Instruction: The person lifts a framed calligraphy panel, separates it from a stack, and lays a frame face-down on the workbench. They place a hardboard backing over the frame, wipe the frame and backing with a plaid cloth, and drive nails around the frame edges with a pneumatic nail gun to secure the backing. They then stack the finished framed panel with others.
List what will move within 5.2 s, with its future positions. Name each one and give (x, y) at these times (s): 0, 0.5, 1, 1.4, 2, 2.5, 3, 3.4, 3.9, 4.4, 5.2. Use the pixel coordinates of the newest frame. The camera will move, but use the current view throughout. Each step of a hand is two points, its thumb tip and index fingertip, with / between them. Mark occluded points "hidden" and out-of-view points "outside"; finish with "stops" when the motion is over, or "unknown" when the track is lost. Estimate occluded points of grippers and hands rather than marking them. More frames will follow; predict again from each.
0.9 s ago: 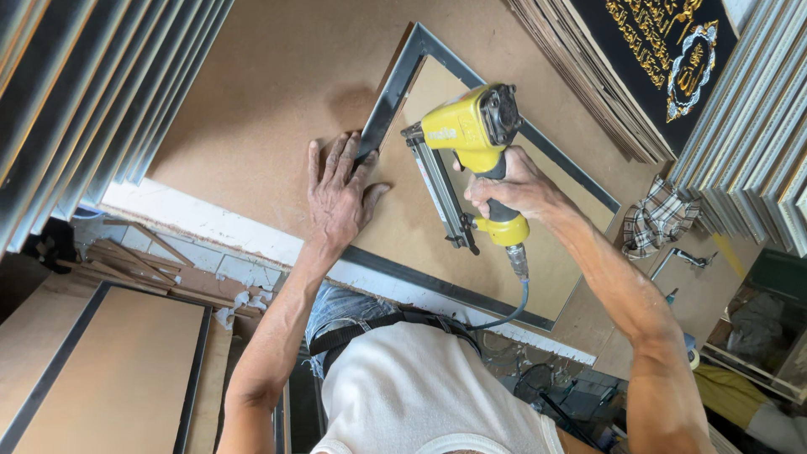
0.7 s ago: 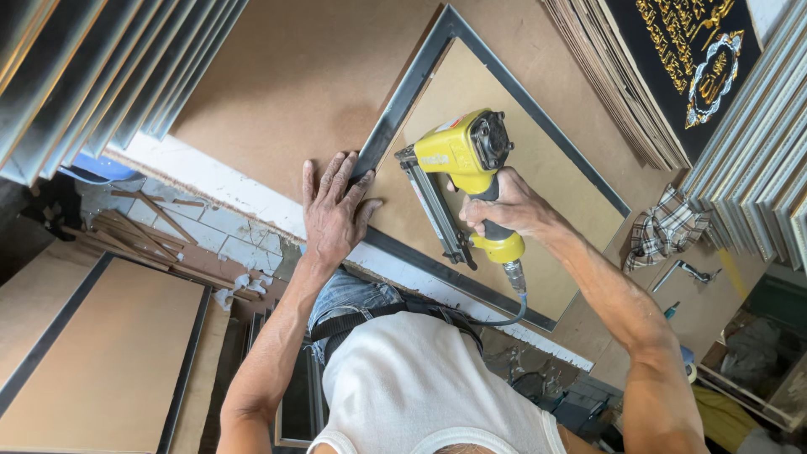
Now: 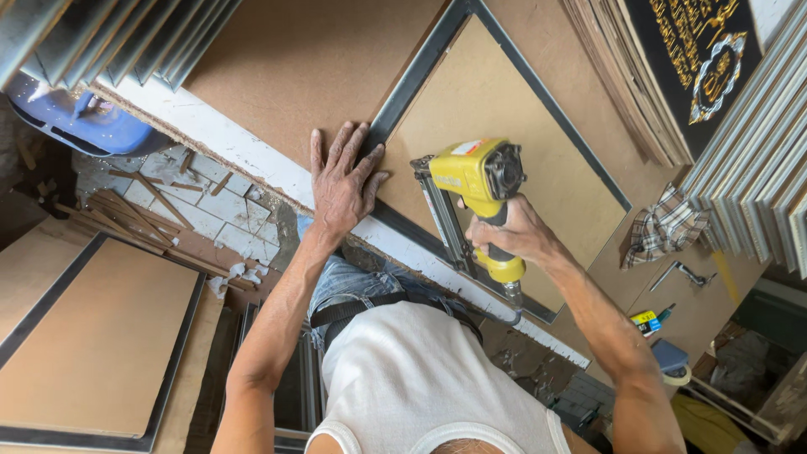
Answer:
yellow pneumatic nail gun: (477, 193) (464, 259) (477, 273) (514, 311) (493, 326) (512, 315) (532, 330) (563, 344) (571, 338) (605, 322) hidden
framed calligraphy panel with hardboard backing: (485, 145) (485, 145) (485, 145) (485, 145) (485, 145) (485, 145) (485, 145) (485, 145) (485, 145) (485, 145) (581, 197)
left hand: (385, 173)/(379, 145) (389, 212)/(404, 187) (390, 216)/(398, 187) (454, 269)/(486, 228) (451, 272)/(494, 229) (453, 277)/(494, 239) (453, 278)/(494, 236) (509, 299)/(527, 266) (496, 299)/(526, 270) (508, 248)/(523, 202) (503, 12)/(448, 16)
right hand: (476, 233)/(465, 208) (462, 291)/(455, 270) (472, 305)/(466, 280) (504, 342)/(501, 320) (489, 353)/(489, 341) (500, 342)/(498, 322) (518, 354)/(518, 332) (549, 369)/(546, 349) (560, 367)/(555, 347) (593, 332)/(590, 320) (668, 343)/(658, 330)

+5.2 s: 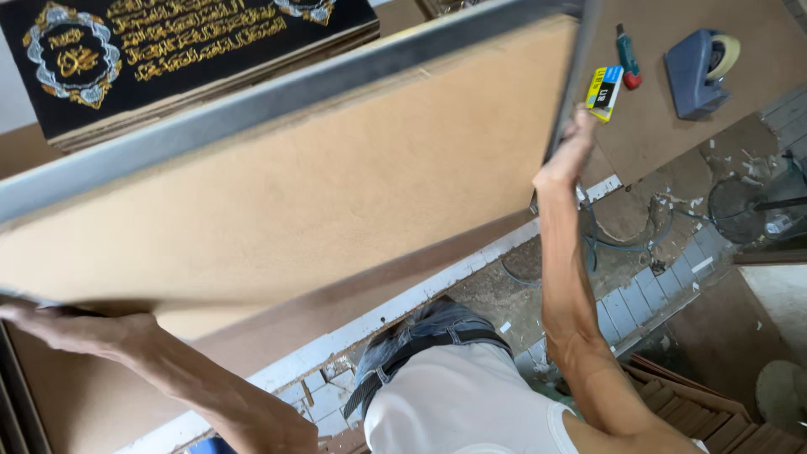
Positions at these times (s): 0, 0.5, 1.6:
framed calligraphy panel with hardboard backing: (309, 183) (373, 122) outside
left hand: (40, 265)/(51, 295) (265, 214)/(277, 204) outside
right hand: (576, 104)/(563, 103) (589, 181)/(590, 186) unknown

